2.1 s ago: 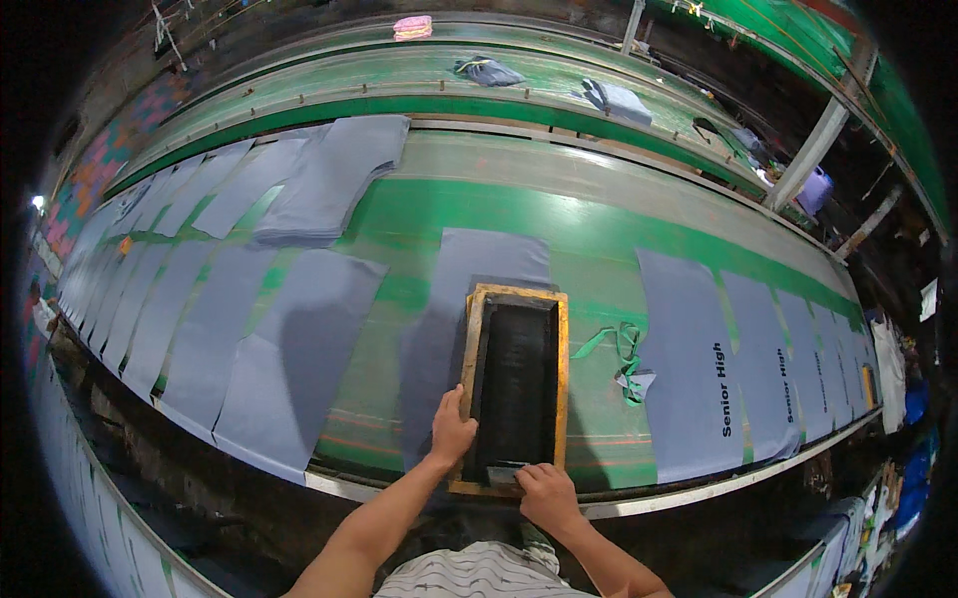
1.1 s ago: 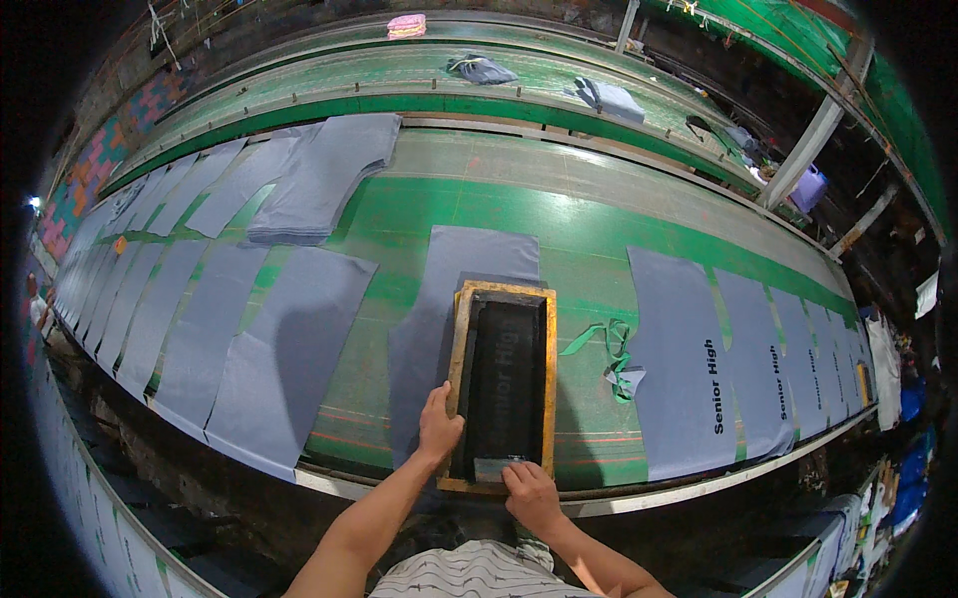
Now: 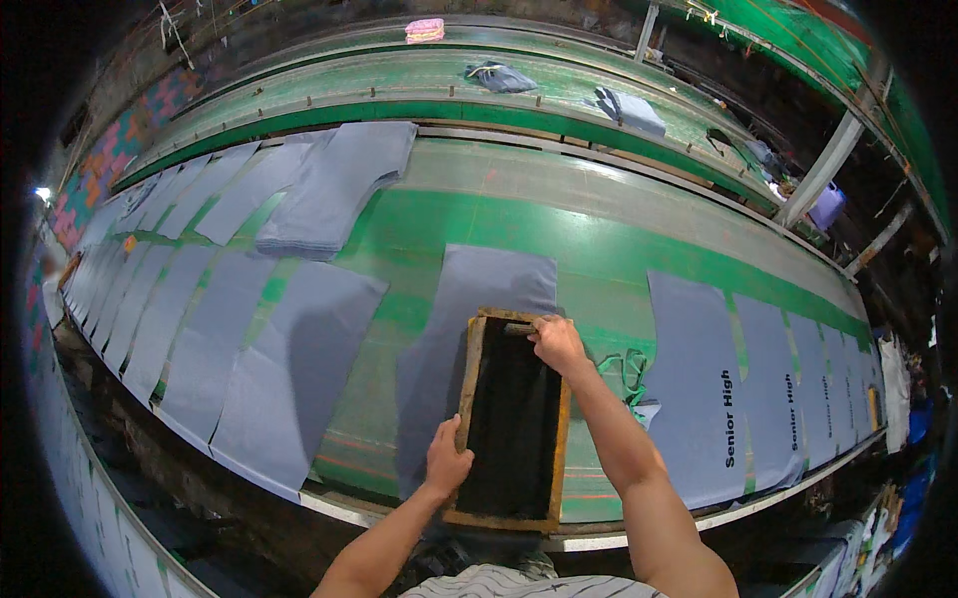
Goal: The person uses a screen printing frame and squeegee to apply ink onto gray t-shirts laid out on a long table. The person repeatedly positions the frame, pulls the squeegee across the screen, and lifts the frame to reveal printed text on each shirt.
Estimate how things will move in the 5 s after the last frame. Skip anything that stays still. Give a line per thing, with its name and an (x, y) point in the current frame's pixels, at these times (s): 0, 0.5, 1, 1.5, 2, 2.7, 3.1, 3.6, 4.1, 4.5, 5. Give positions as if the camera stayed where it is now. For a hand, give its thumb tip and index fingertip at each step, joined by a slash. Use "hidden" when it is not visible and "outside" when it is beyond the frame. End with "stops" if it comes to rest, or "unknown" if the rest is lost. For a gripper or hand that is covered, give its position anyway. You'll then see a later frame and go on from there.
yellow wooden screen printing frame: (512, 417) (514, 419) (513, 418) (515, 415) (514, 418) (514, 415) (517, 407) (425, 414) (342, 413) (308, 426) (276, 424)
small gray squeegee: (525, 327) (521, 348) (528, 329) (512, 432) (506, 514) (508, 511) (511, 511) (435, 521) (354, 519) (314, 524) (291, 522)
left hand: (465, 450)/(456, 415) (465, 451)/(455, 416) (466, 452)/(456, 415) (464, 448)/(455, 413) (463, 444)/(455, 410) (461, 443)/(453, 407) (459, 441)/(451, 404) (375, 453)/(357, 414) (303, 448)/(288, 411) (277, 455)/(265, 420) (251, 457)/(239, 425)
right hand: (535, 336)/(536, 331) (531, 358)/(533, 353) (538, 337)/(539, 332) (525, 443)/(525, 436) (514, 535)/(512, 517) (546, 479)/(559, 474) (549, 476)/(562, 470) (472, 481)/(487, 471) (385, 481)/(400, 472) (341, 498)/(360, 492) (312, 490)/(327, 485)

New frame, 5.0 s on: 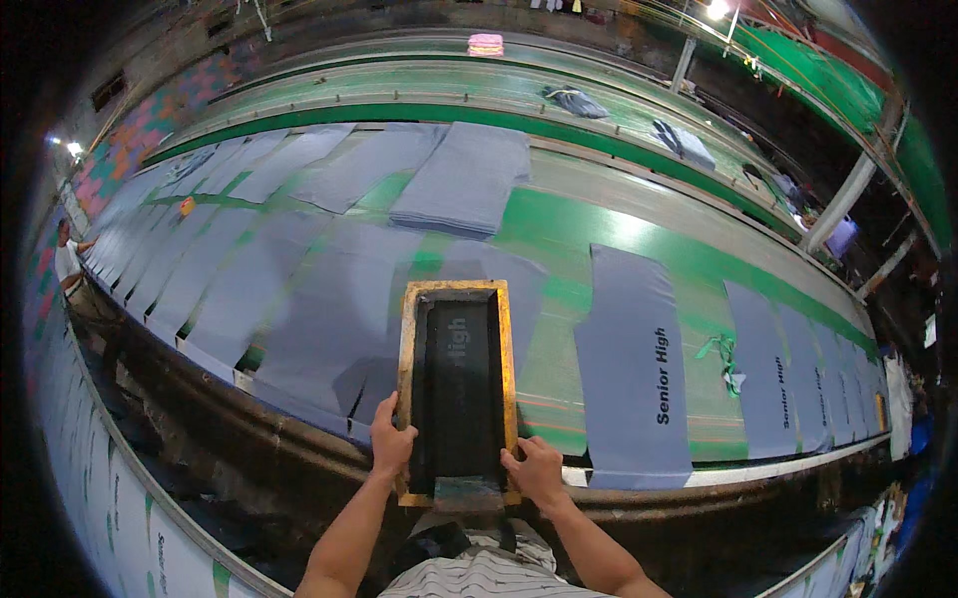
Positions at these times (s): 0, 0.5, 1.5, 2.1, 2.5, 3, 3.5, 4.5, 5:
yellow wooden screen printing frame: (457, 389) (362, 360) (334, 379) (258, 401) (192, 432) (154, 482) (139, 504) (129, 545) (121, 533)
small gray squeegee: (467, 493) (373, 467) (341, 479) (311, 491) (254, 488) (203, 486) (170, 473) (127, 481) (120, 471)
left hand: (410, 429)/(396, 394) (326, 403)/(312, 366) (297, 417)/(284, 380) (250, 458)/(225, 433) (203, 486)/(181, 473) (177, 522)/(160, 524) (161, 525)/(154, 539) (144, 533)/(147, 556) (133, 520)/(136, 542)
right hand: (502, 453)/(517, 446) (413, 420)/(427, 415) (387, 436)/(400, 422) (322, 433)/(325, 414) (246, 433)/(243, 417) (185, 451)/(179, 443) (152, 458)/(148, 457) (117, 497)/(117, 506) (111, 486)/(112, 495)

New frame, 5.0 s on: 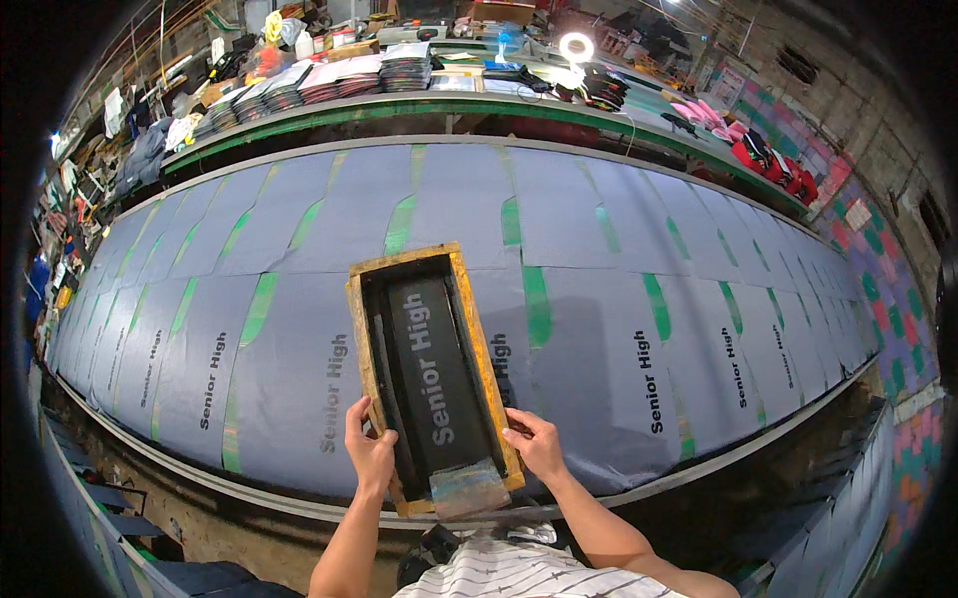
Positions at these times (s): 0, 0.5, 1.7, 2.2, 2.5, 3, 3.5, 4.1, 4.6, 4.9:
yellow wooden screen printing frame: (428, 374) (498, 369) (678, 364) (719, 362) (733, 372) (774, 386) (793, 372) (800, 353) stops
small gray squeegee: (469, 489) (542, 480) (684, 456) (721, 447) (727, 455) (768, 457) (789, 435) (804, 407) (810, 395) (809, 396)
left hand: (391, 434)/(369, 399) (462, 431)/(439, 397) (645, 404)/(642, 373) (691, 397)/(690, 368) (708, 399)/(703, 366) (756, 408)/(748, 380) (781, 391)/(774, 371) (793, 373)/(789, 356) (800, 368)/(796, 352) (800, 371)/(797, 356)
right hand: (504, 431)/(504, 411) (568, 419)/(567, 401) (709, 415)/(709, 402) (742, 413)/(743, 402) (749, 425)/(751, 413) (784, 431)/(784, 421) (801, 413)/(802, 404) (810, 386)/(810, 377) stops

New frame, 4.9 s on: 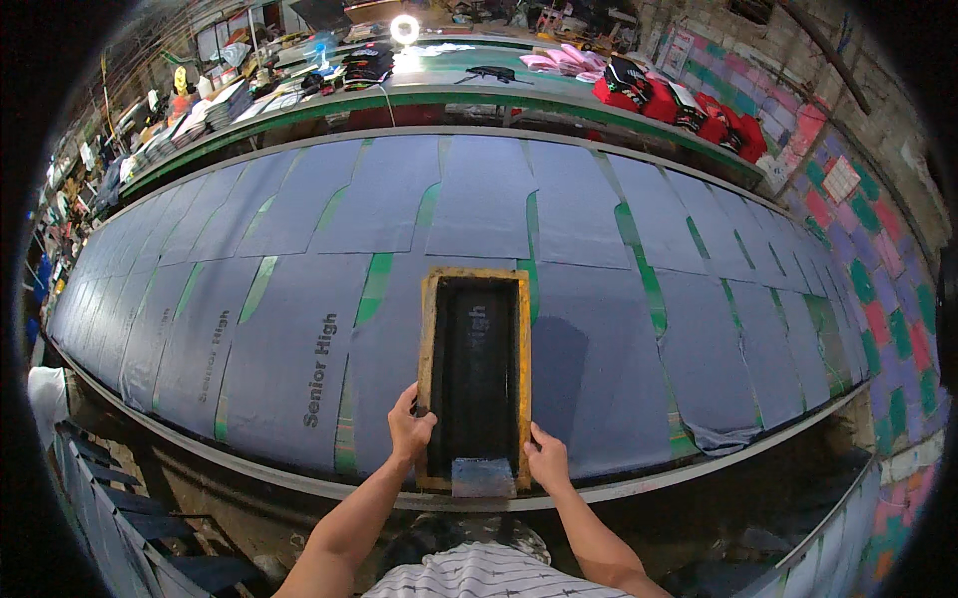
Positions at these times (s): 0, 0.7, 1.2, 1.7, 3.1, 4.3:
small gray squeegee: (482, 477) (487, 479) (487, 479) (484, 481) (479, 410) (480, 403)
right hand: (525, 444)/(532, 423) (529, 446)/(536, 424) (528, 446)/(535, 425) (500, 490)/(498, 468) (501, 423)/(491, 406) (505, 406)/(496, 396)

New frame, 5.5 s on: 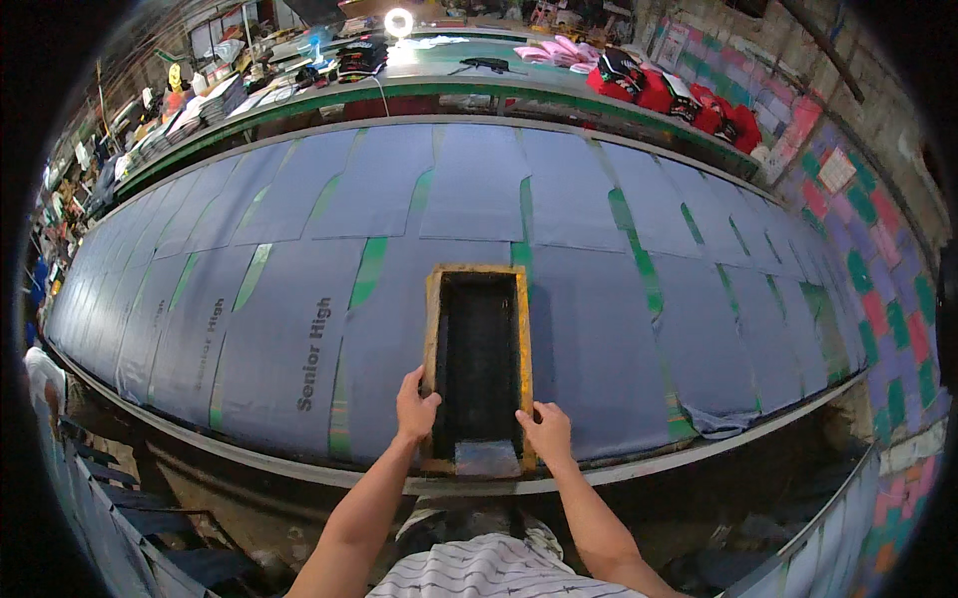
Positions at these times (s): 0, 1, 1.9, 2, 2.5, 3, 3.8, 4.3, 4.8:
yellow wooden screen printing frame: (477, 368) (477, 366) (476, 367) (479, 369) (478, 359) (557, 352) (634, 360) (626, 362) (623, 364)
small gray squeegee: (486, 459) (486, 459) (486, 459) (486, 459) (486, 463) (569, 453) (651, 442) stops
left hand: (434, 396)/(422, 367) (432, 396)/(419, 368) (435, 397)/(419, 368) (435, 397)/(420, 368) (433, 398)/(420, 364) (511, 388)/(499, 353) (596, 393)/(588, 363) (590, 394)/(580, 366) (591, 397)/(579, 369)
right hand: (518, 413)/(534, 404) (518, 413)/(531, 406) (516, 415)/(530, 409) (517, 415)/(531, 409) (523, 416)/(537, 407) (597, 402)/(611, 392) (666, 400)/(670, 393) (658, 403)/(663, 395) (660, 436)/(660, 417)

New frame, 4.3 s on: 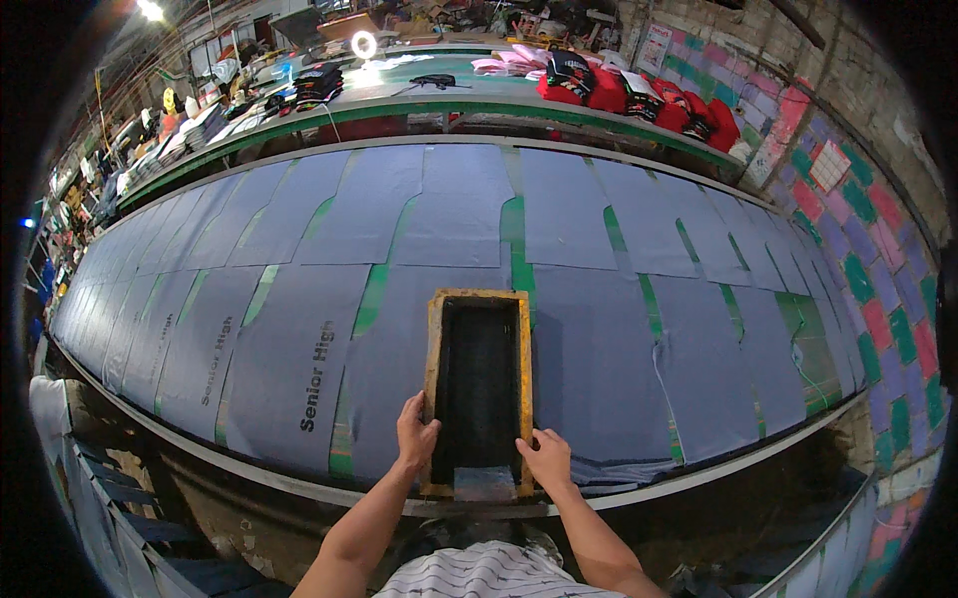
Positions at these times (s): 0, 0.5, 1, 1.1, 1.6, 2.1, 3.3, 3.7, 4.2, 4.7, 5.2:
yellow wooden screen printing frame: (479, 392) (479, 393) (481, 392) (479, 393) (481, 391) (481, 391) (483, 392) (480, 394) (478, 394) (478, 384) (568, 368)
small gray squeegee: (484, 483) (484, 483) (480, 464) (478, 473) (479, 436) (483, 333) (486, 457) (484, 483) (486, 483) (486, 488) (575, 468)
left hand: (434, 423)/(424, 391) (435, 425)/(424, 395) (437, 422)/(425, 392) (436, 422)/(425, 393) (438, 423)/(426, 394) (439, 427)/(427, 398) (438, 424)/(427, 396) (437, 422)/(425, 394) (435, 423)/(423, 393) (432, 427)/(422, 392) (517, 410)/(507, 373)
right hand: (517, 442)/(531, 433) (488, 482)/(496, 459) (497, 475)/(490, 463) (499, 481)/(490, 468) (497, 450)/(487, 433) (495, 344)/(491, 334) (499, 469)/(491, 455) (491, 499)/(497, 475) (518, 451)/(535, 450) (521, 455)/(536, 452) (610, 432)/(622, 428)

